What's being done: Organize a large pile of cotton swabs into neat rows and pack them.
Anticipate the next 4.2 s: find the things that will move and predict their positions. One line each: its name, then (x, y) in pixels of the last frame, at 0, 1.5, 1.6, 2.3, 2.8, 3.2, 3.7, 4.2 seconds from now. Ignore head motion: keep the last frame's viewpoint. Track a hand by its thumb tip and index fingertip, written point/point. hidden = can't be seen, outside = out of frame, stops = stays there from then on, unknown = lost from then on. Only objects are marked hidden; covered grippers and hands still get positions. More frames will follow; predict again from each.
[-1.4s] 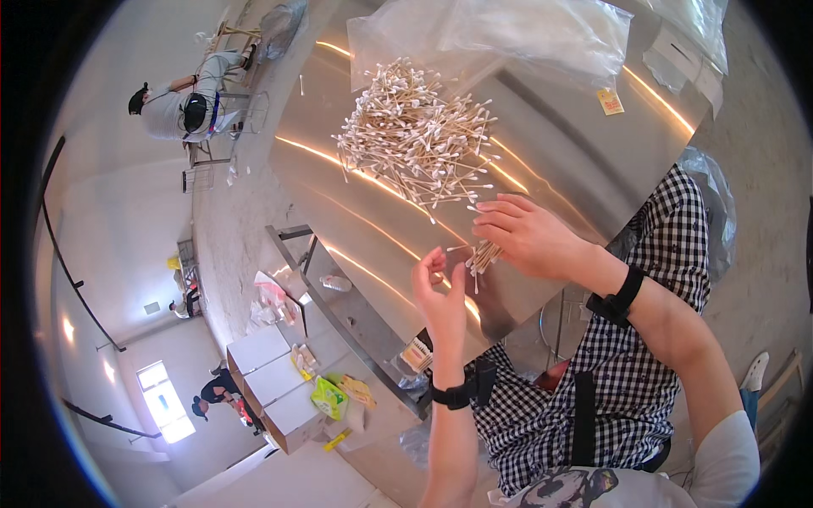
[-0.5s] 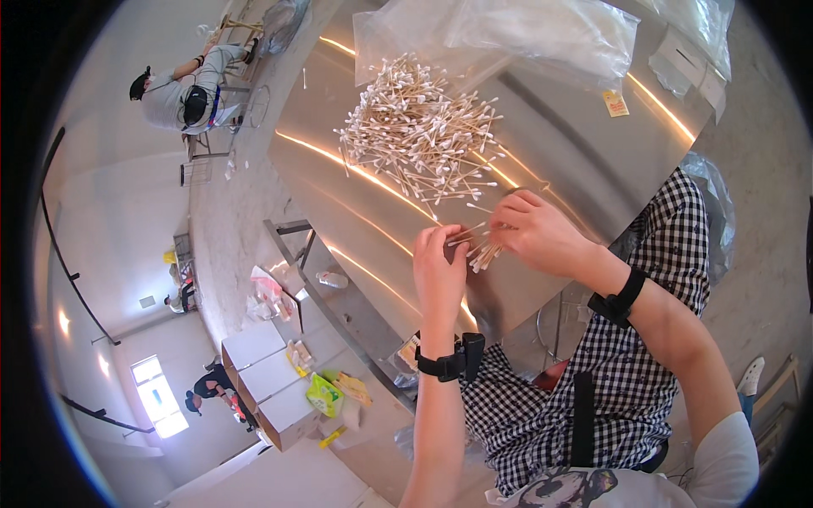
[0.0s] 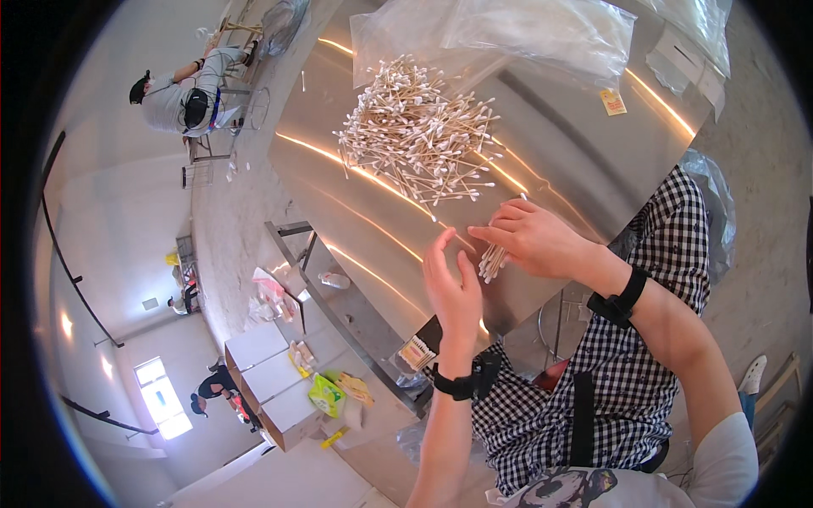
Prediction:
bunch of cotton swabs: (494, 258) (499, 259) (498, 257) (500, 230) (492, 250) (488, 251) (483, 244) (497, 240)
left hand: (462, 254)/(453, 234) (542, 283)/(487, 254) (541, 283)/(485, 255) (530, 232)/(462, 208) (499, 249)/(456, 230) (464, 241)/(456, 240) (457, 241)/(449, 243) (477, 244)/(468, 244)
right hand: (512, 262)/(473, 230) (496, 232)/(481, 233) (497, 237)/(482, 239) (520, 190)/(509, 185) (512, 194)/(505, 189) (522, 242)/(505, 210) (502, 245)/(481, 193) (528, 203)/(524, 199)

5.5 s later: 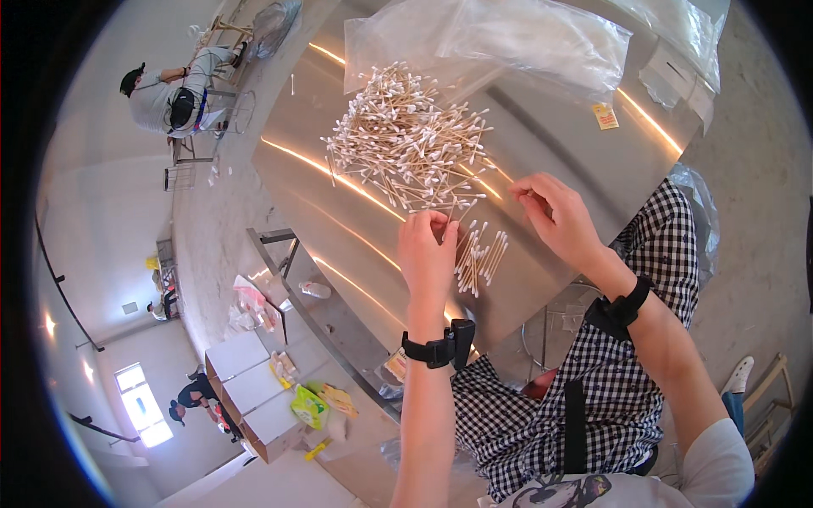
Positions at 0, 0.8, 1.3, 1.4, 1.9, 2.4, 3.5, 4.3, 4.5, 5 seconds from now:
bunch of cotton swabs: (480, 258) (485, 253) (496, 249) (503, 254) (488, 266) (516, 282) (469, 250) stops
left hand: (450, 225)/(442, 227) (480, 256)/(466, 240) (540, 262)/(480, 240) (547, 277)/(489, 244) (514, 288)/(449, 252) (560, 297)/(496, 267) (461, 274)/(452, 274) (462, 274)/(455, 273) (457, 272)/(451, 272) (481, 294)/(474, 292)
right hand: (526, 200)/(517, 192) (514, 211)/(508, 203) (514, 211)/(504, 205) (516, 211)/(506, 205) (512, 214)/(502, 207) (509, 215)/(504, 211) (509, 221)/(500, 215) (497, 273)/(496, 268) (495, 265)/(493, 258) (498, 246)/(495, 240)

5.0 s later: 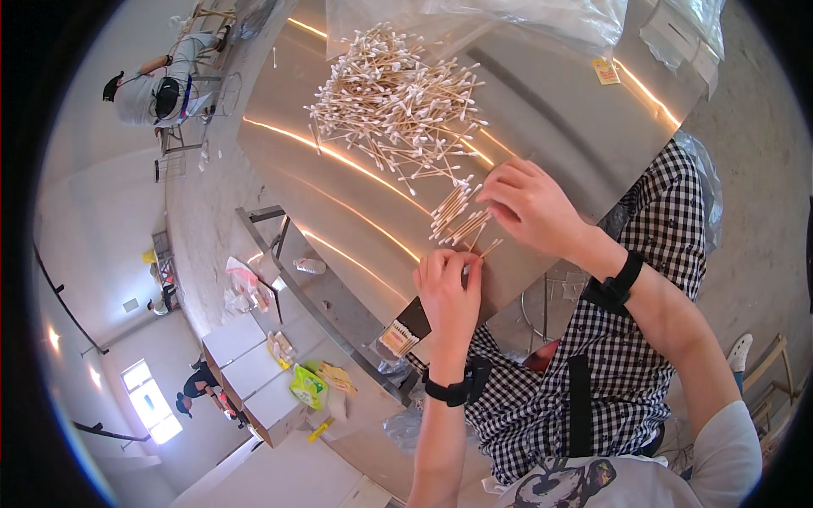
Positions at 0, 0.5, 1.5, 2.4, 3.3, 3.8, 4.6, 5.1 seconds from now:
bunch of cotton swabs: (459, 218) (487, 221) (469, 232) (476, 244) (483, 241) (483, 235) hidden hidden
left hand: (477, 263)/(469, 261) (529, 237)/(459, 207) (400, 251)/(391, 217) (434, 259)/(407, 227) (526, 252)/(452, 222) (529, 250)/(452, 219) unknown
right hand: (494, 211)/(490, 204) (508, 185)/(500, 179) (491, 181)/(471, 163) (503, 185)/(469, 179) (508, 168)/(495, 164) (523, 229)/(521, 239) stops

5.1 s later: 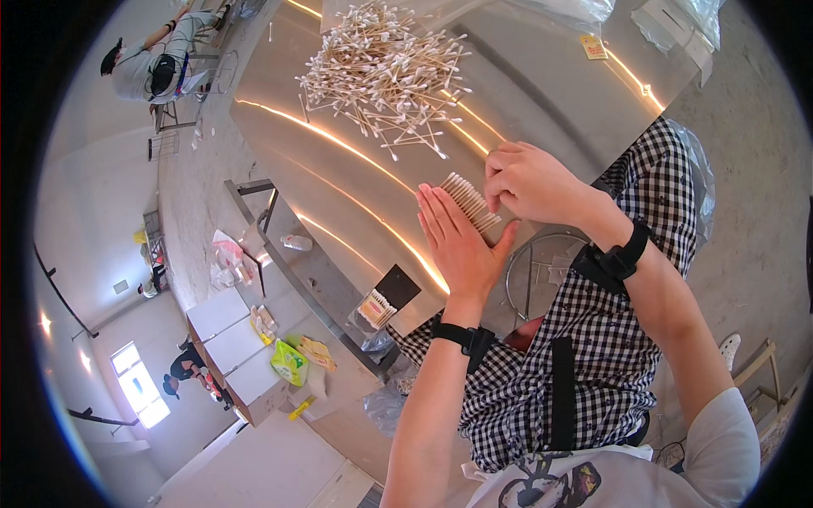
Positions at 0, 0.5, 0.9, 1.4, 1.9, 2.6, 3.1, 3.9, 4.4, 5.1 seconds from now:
right hand: (502, 196)/(502, 207) (502, 188)/(496, 196) (495, 189)/(496, 199) (500, 196)/(505, 206) (504, 198)/(506, 211) (499, 185)/(495, 194) (497, 181)/(489, 190) (497, 179)/(483, 185) (484, 180)/(475, 184) (452, 177)/(440, 143)

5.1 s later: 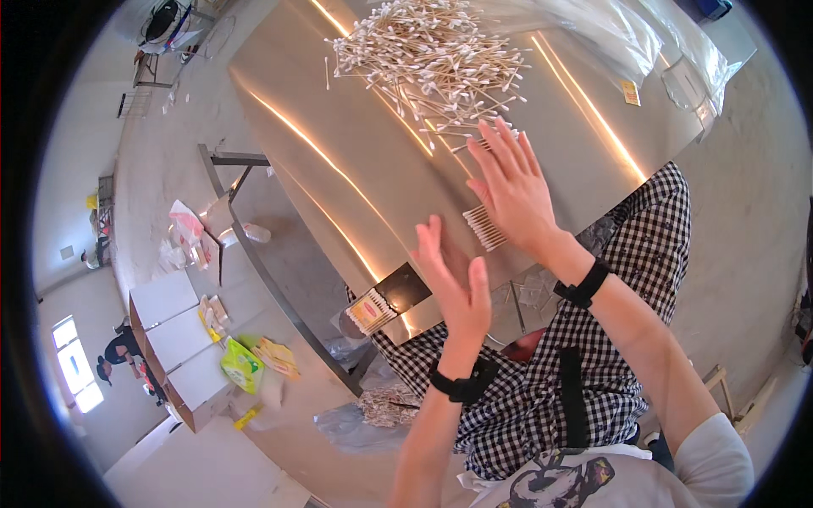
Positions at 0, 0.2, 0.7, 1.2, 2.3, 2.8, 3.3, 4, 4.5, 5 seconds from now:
bunch of cotton swabs: (486, 226) (482, 229) (413, 282) hidden (389, 300) (379, 307) (377, 305) (371, 312) (378, 309) hidden
small clear swab packet with yellow label: (367, 312) (367, 312) (367, 312) (367, 312) (386, 304) (383, 305) (376, 309) (359, 319) (367, 317) (367, 317)
left hand: (481, 258)/(429, 224) (419, 290)/(374, 264) (375, 296)/(362, 270) (342, 303)/(326, 286) (356, 277)/(376, 292) (356, 278)/(374, 292) (343, 285)/(361, 296) (339, 299)/(361, 317) (327, 289)/(315, 281) (504, 187)/(471, 142)
right hand: (477, 180)/(476, 144) (478, 195)/(461, 156) (402, 253)/(379, 225) unknown

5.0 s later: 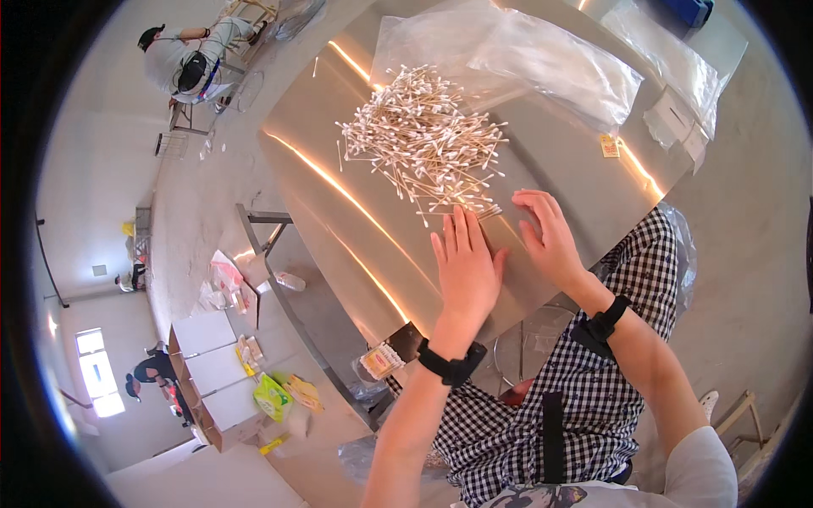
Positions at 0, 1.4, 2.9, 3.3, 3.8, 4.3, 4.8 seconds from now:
small bunch of cotton swabs: (483, 212) (476, 251) (471, 274) (466, 273) (468, 263) stops
left hand: (497, 250)/(465, 213) (436, 229)/(436, 203) (440, 312)/(406, 304) (486, 292)/(442, 265) (438, 291)/(434, 283) (442, 258)/(441, 250) (481, 306)/(472, 304)
right hand: (521, 224)/(515, 200) (489, 262)/(478, 251) (487, 268)/(485, 259) (486, 272)/(487, 260) (496, 256)/(490, 250) (495, 254)/(491, 249) (490, 260)/(482, 251)

